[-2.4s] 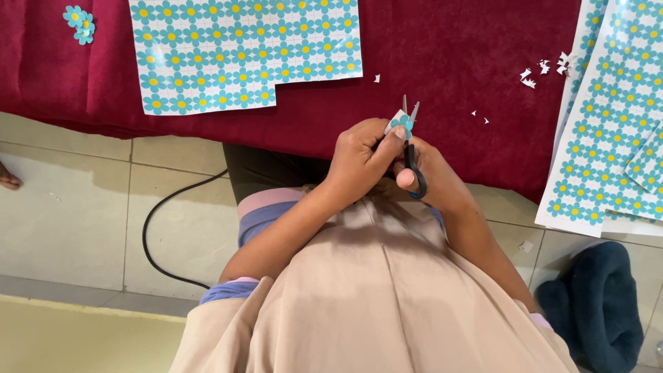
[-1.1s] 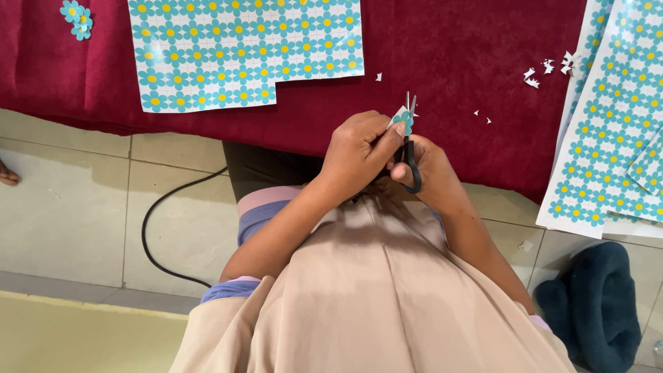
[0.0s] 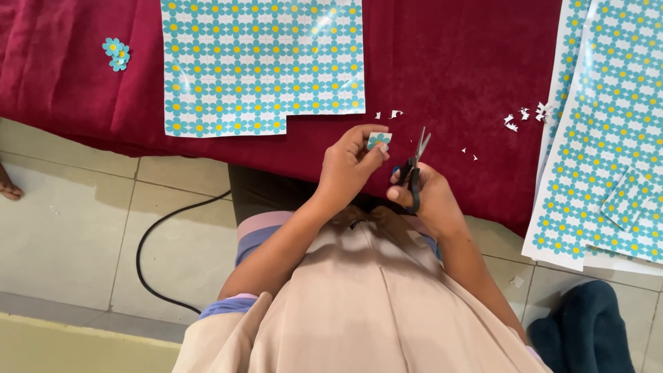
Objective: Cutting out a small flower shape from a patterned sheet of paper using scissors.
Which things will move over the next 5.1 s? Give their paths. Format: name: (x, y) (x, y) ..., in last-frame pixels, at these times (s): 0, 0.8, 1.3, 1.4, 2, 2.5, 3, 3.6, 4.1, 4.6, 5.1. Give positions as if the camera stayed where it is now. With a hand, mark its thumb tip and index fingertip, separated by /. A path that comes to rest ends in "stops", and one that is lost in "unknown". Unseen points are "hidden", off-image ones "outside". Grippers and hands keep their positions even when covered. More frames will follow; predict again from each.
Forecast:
black-handled scissors: (413, 171) (400, 181) (397, 179) (397, 178) (395, 176) (396, 177) (395, 174) (394, 181) (393, 179) (394, 184) (398, 191)
small blue paper flower cutout: (379, 142) (386, 142) (386, 148) (386, 147) (384, 146) (385, 147) (383, 145) (381, 149) (385, 145) (383, 152) (384, 158)
left hand: (379, 146)/(385, 130) (388, 146)/(385, 159) (394, 155)/(388, 168) (393, 154)/(387, 166) (392, 152)/(384, 166) (390, 154)/(384, 169) (394, 152)/(387, 168) (382, 157)/(375, 167) (386, 155)/(385, 163) (385, 163)/(383, 169) (379, 169)/(376, 173)
right hand: (381, 192)/(393, 178) (386, 202)/(386, 190) (378, 202)/(377, 186) (378, 201)/(376, 185) (382, 198)/(375, 184) (380, 201)/(375, 183) (382, 198)/(378, 185) (382, 206)/(385, 195) (379, 201)/(377, 194) (385, 207)/(383, 193) (388, 219)/(388, 202)

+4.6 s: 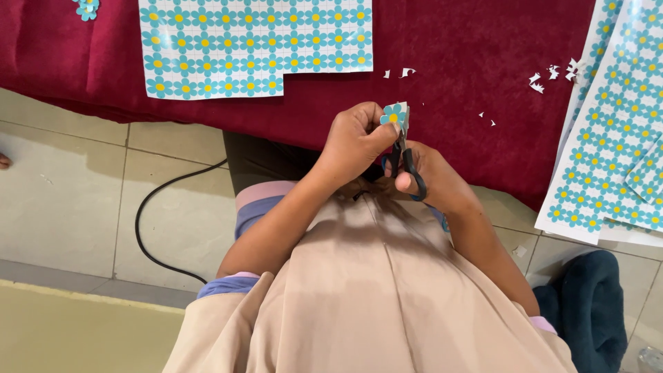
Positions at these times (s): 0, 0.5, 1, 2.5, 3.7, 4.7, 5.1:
small blue paper flower cutout: (394, 117) (394, 124) (394, 125) (401, 130) (402, 127) stops
right hand: (394, 179)/(391, 163) (396, 192)/(396, 172) (394, 194)/(403, 179) (401, 198)/(392, 178) (399, 172)/(387, 160) (396, 174)/(388, 168) (392, 172)/(387, 167)

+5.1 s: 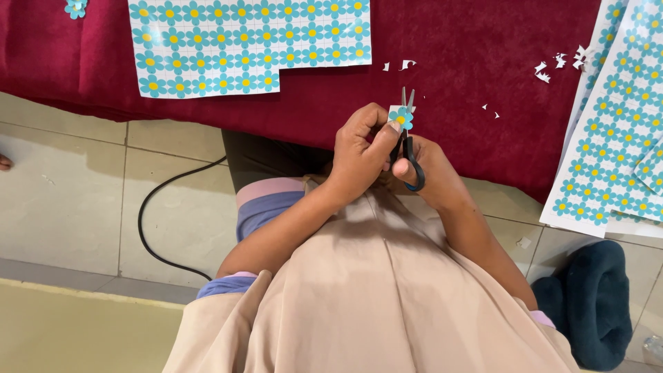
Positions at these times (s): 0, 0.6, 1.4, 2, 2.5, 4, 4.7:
black-handled scissors: (407, 143) (405, 142) (410, 151) (409, 153) (411, 161) stops
small blue paper flower cutout: (401, 118) (396, 118) (391, 128) (389, 131) (384, 138) (392, 127) (391, 131)
left hand: (392, 124)/(395, 134) (393, 118)/(394, 125) (387, 130)/(387, 132) (384, 134)/(385, 134) (381, 141)/(381, 142) (390, 135)/(388, 137) (388, 139)/(386, 142)
right hand: (392, 169)/(387, 163) (386, 169)/(388, 159) (405, 185)/(400, 164) (402, 187)/(408, 171) (400, 195)/(415, 176) (398, 186)/(393, 165) (402, 193)/(401, 172)

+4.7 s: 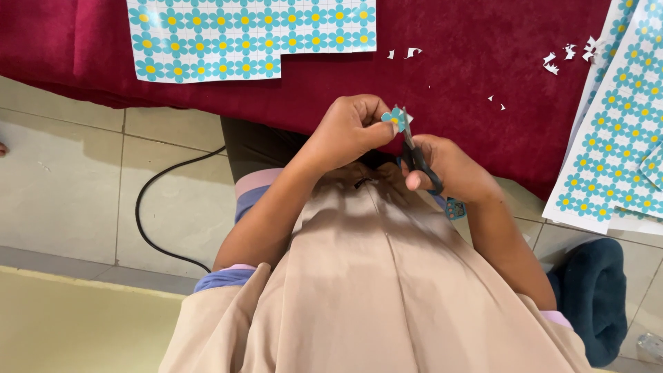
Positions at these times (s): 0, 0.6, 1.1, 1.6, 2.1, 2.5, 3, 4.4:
left hand: (392, 128)/(390, 131) (395, 121)/(392, 125) (391, 129)/(388, 132) (387, 130)/(384, 133) (393, 126)/(393, 134) (394, 134)/(396, 152) (393, 136)/(394, 152) (397, 113)/(397, 125)
right hand: (404, 185)/(403, 163) (398, 179)/(400, 158) (403, 190)/(406, 165) (395, 190)/(413, 172) (395, 187)/(398, 154) (391, 195)/(393, 159) (401, 189)/(387, 160) (405, 173)/(391, 150)

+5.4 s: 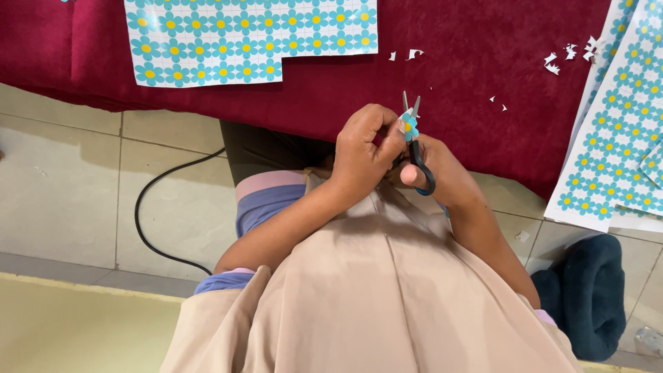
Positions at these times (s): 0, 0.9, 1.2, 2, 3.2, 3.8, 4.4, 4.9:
black-handled scissors: (413, 145) (415, 143) (416, 143) (423, 142) (444, 76) (442, 77) (442, 85) (438, 92)
small blue paper flower cutout: (408, 126) (409, 126) (409, 127) (406, 125) (435, 55) (432, 57) (429, 62) (426, 62)
left hand: (401, 122)/(397, 129) (400, 119)/(398, 128) (399, 122)/(396, 129) (400, 115)/(396, 124) (437, 49)/(430, 58) (435, 53)/(433, 56) (431, 60)/(421, 65) (425, 63)/(423, 67)
right hand: (402, 177)/(394, 160) (402, 178)/(397, 152) (406, 179)/(399, 154) (415, 183)/(418, 162) (435, 94)/(425, 112) (424, 96)/(435, 109) (434, 109)/(444, 117) (421, 116)/(449, 119)

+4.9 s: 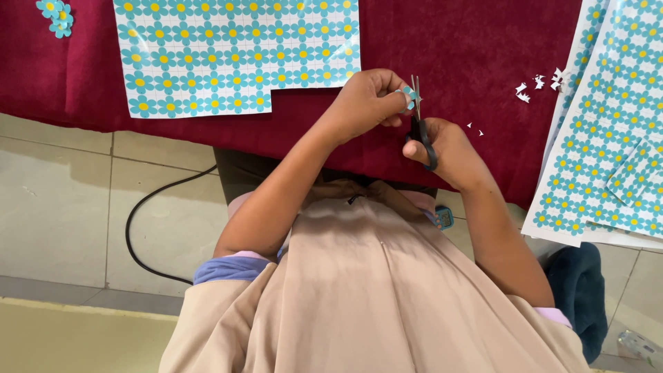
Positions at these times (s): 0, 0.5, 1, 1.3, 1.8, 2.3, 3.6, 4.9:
black-handled scissors: (420, 123) (418, 124) (467, 91) (459, 78) (433, 124) (407, 139) (405, 139) (402, 159)
small blue paper flower cutout: (407, 97) (401, 94) (399, 104) (402, 110) (401, 91) (403, 101) (402, 102) (398, 114)
left hand: (406, 98)/(404, 101) (401, 103)/(402, 106) (396, 113)/(402, 109) (403, 119)/(390, 127) (394, 93)/(399, 103) (396, 104)/(400, 113) (393, 103)/(396, 114) (391, 127)/(391, 131)
right hand: (404, 147)/(431, 146) (396, 139)/(412, 149) (413, 110)/(441, 86) (414, 104)/(432, 81) (399, 148)/(411, 140) (393, 161)/(393, 159) (391, 163)/(397, 160) (391, 187)/(397, 182)

